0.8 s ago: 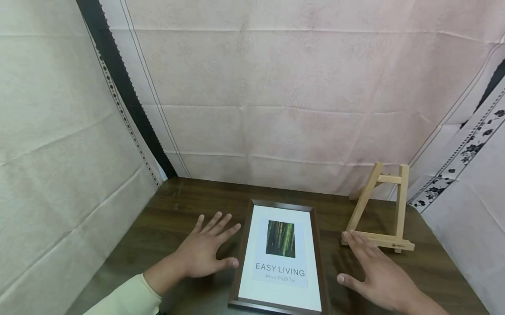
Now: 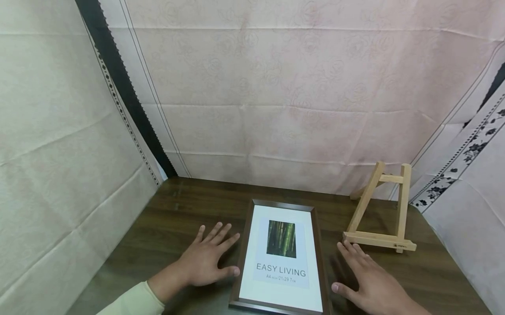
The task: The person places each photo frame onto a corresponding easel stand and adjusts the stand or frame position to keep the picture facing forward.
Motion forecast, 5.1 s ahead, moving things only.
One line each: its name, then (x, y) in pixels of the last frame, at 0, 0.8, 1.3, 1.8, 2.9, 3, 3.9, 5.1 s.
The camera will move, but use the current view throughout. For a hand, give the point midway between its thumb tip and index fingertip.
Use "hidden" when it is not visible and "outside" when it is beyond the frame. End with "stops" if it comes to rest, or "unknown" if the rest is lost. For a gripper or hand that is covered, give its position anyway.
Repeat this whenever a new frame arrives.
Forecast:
right hand: (333, 263) (328, 271) (326, 275) (322, 278) (320, 273) (320, 273) (324, 266) (324, 263)

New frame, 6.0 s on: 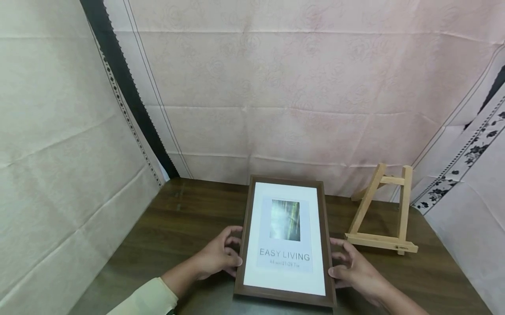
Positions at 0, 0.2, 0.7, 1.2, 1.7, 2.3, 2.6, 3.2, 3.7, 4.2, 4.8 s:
brown wooden photo frame: (285, 238) (285, 236) (286, 228) (288, 222) (290, 215) (292, 210) (293, 206) (295, 202) (297, 199) (299, 195) (302, 190)
left hand: (241, 245) (241, 243) (242, 238) (244, 234) (245, 230) (246, 224) (247, 221) (249, 218) (251, 215) (251, 211) (254, 207)
right hand: (328, 254) (328, 251) (329, 246) (331, 242) (333, 237) (335, 232) (335, 229) (338, 225) (341, 223) (341, 218) (344, 214)

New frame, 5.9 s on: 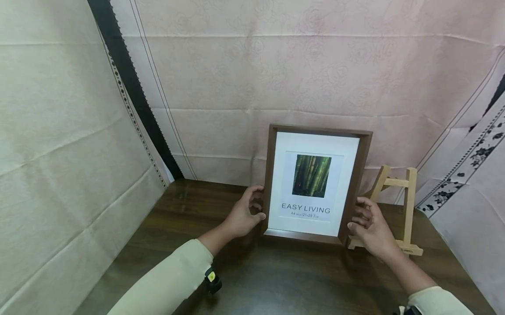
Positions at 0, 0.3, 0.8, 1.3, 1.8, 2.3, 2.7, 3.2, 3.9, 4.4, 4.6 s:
brown wooden photo frame: (310, 186) (312, 184) (313, 182) (315, 180) (318, 179) (319, 179) (322, 178) (326, 179) (330, 179) stops
left hand: (263, 201) (264, 200) (266, 198) (267, 196) (271, 195) (273, 195) (275, 195) (278, 194) stops
right hand: (353, 211) (354, 209) (356, 207) (357, 205) (360, 203) (362, 203) (365, 203) (368, 203) (372, 203) stops

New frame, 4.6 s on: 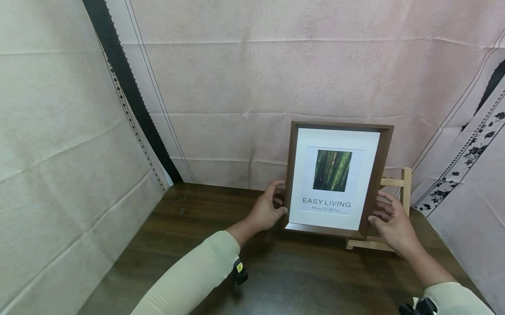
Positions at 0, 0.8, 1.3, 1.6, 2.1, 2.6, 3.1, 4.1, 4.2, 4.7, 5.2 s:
brown wooden photo frame: (331, 179) (336, 181) (338, 181) (339, 180) (341, 180) (346, 181) (348, 181) (356, 181) (356, 182) (359, 181) (362, 182)
left hand: (284, 196) (287, 196) (290, 197) (291, 196) (293, 197) (298, 198) (301, 198) (306, 198) (307, 198) (310, 198) (313, 198)
right hand: (374, 203) (378, 203) (381, 204) (381, 204) (384, 204) (389, 205) (392, 205) (401, 205) (401, 205) (404, 205) (407, 206)

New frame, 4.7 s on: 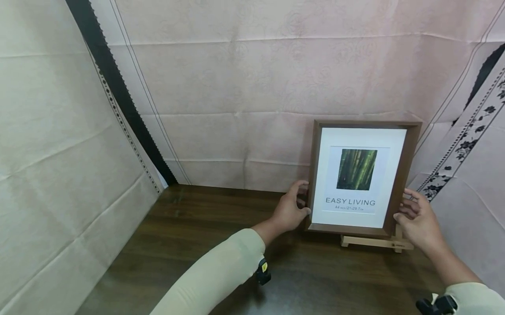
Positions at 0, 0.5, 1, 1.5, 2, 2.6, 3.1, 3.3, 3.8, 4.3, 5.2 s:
brown wooden photo frame: (355, 178) (358, 178) (360, 178) (363, 179) (367, 178) (372, 179) (374, 179) (374, 179) (376, 180) (378, 182) (381, 182)
left hand: (308, 196) (310, 196) (312, 196) (315, 197) (318, 197) (322, 197) (323, 197) (323, 197) (325, 198) (328, 199) (330, 199)
right hand: (400, 201) (403, 202) (406, 202) (409, 201) (413, 202) (417, 202) (419, 202) (419, 203) (422, 203) (424, 204) (425, 206)

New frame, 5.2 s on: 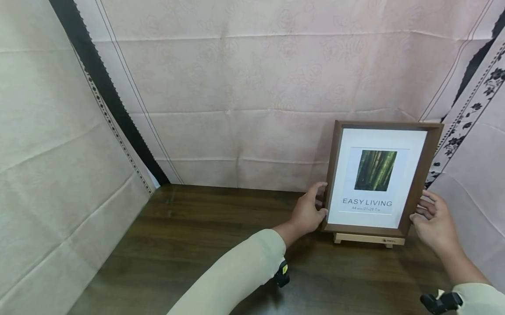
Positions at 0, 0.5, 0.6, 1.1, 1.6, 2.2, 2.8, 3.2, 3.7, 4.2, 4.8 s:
brown wooden photo frame: (374, 179) (375, 179) (376, 179) (374, 178) (373, 178) (373, 179) (370, 179) (367, 180) (362, 180) (357, 182) (351, 184)
small light wooden easel: (369, 239) (369, 239) (369, 239) (369, 239) (369, 239) (369, 239) (367, 240) (363, 241) (357, 242) (353, 244) (347, 246)
left hand: (325, 197) (327, 197) (327, 197) (327, 196) (326, 200) (326, 217) (323, 217) (319, 218) (314, 220) (309, 221) (303, 221)
right hand: (417, 202) (417, 201) (418, 201) (416, 200) (409, 212) (402, 223) (398, 224) (394, 225) (389, 226) (385, 228) unknown

